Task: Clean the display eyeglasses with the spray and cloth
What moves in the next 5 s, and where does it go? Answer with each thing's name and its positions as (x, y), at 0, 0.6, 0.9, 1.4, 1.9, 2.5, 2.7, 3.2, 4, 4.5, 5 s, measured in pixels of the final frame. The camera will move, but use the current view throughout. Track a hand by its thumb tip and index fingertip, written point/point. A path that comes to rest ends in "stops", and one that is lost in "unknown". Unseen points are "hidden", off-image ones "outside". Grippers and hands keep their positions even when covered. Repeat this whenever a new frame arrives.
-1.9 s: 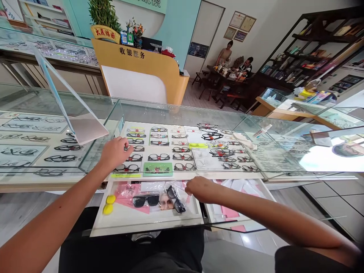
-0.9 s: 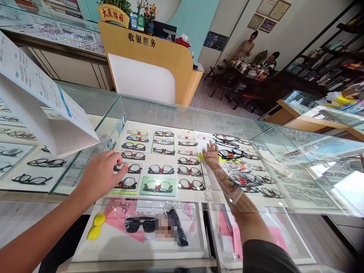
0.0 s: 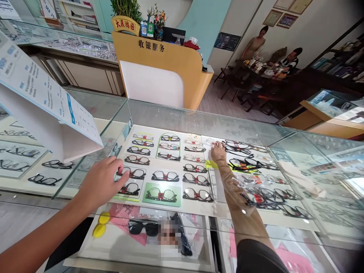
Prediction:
clear-framed eyeglasses: (215, 145) (174, 180) (145, 262) (225, 126) (230, 134) (234, 137) stops
left hand: (125, 170)/(116, 176) (126, 168)/(119, 173) (127, 167)/(120, 173) (127, 168)/(118, 173) (127, 168)/(117, 173) (126, 168)/(122, 169) (124, 169)/(121, 169) stops
right hand: (212, 148)/(212, 144) (178, 187)/(172, 177) outside/(152, 262) (232, 128)/(227, 131) (236, 133)/(231, 136) (231, 181)/(233, 185) (200, 252)/(199, 260) (199, 247)/(198, 244) outside outside outside

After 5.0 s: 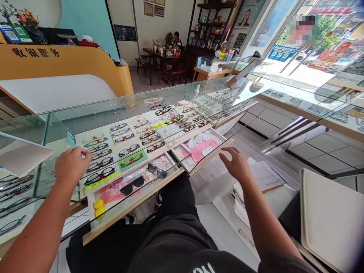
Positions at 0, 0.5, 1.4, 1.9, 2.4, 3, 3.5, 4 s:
black eyeglasses with red tag: (155, 146) (155, 146) (155, 146) (151, 144) (157, 168) (144, 134) stops
right hand: (219, 153)/(219, 149) (159, 149)/(157, 147) (156, 147)/(156, 146) (154, 147)/(156, 145) (162, 170)/(161, 168) (149, 130)/(151, 130) stops

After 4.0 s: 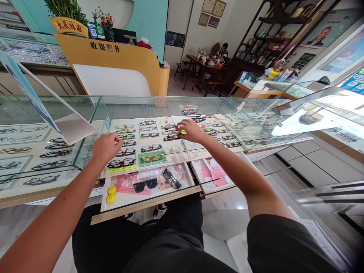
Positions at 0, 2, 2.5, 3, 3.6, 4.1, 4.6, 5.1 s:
dark slim eyeglasses with red tag: hidden hidden hidden (171, 146) (168, 141) (172, 119) stops
left hand: (119, 140)/(118, 144) (120, 133)/(116, 128) (120, 133)/(116, 127) (121, 132)/(117, 127) (126, 132)/(116, 124) stops

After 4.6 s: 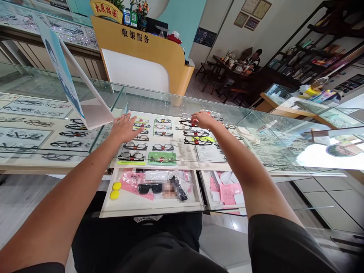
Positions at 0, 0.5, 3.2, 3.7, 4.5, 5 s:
translucent eyeglasses with red tag: hidden hidden hidden (180, 147) (187, 106) (189, 109)

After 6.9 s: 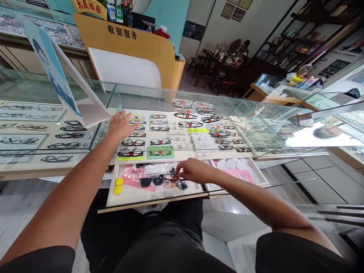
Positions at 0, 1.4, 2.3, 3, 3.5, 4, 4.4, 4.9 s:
black eyeglasses with red tag: (173, 177) (158, 136) (162, 134) stops
thin-rimmed eyeglasses with red tag: (160, 153) (160, 153) (160, 153) (160, 153) (160, 153) (160, 153) (162, 146) (163, 147)
left hand: (139, 123)/(130, 114) (139, 123)/(132, 116) (138, 123)/(131, 114) (133, 122)/(132, 120) (166, 171)/(162, 173) (162, 156)/(160, 149) (162, 153)/(160, 150) (163, 152)/(160, 150)
right hand: (180, 173)/(177, 174) (161, 135)/(159, 132) (169, 170)/(161, 174) (177, 141)/(178, 137) (189, 136)/(187, 133) stops

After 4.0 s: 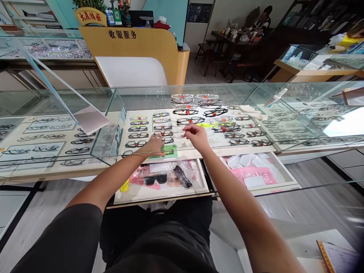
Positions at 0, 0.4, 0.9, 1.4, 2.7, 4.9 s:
thin-rimmed eyeglasses with red tag: (166, 151) (164, 145) (165, 146) (163, 144) (159, 117) (157, 124)
left hand: (164, 156)/(163, 148) (165, 152)/(163, 149) (166, 151)/(163, 149) (166, 149)/(163, 148) (162, 129)/(155, 125) (170, 190)/(166, 192)
right hand: (186, 134)/(184, 131) (185, 133)/(183, 132) (184, 134)/(182, 132) (185, 133)/(182, 132) (186, 132)/(184, 131) (151, 145)/(149, 147)

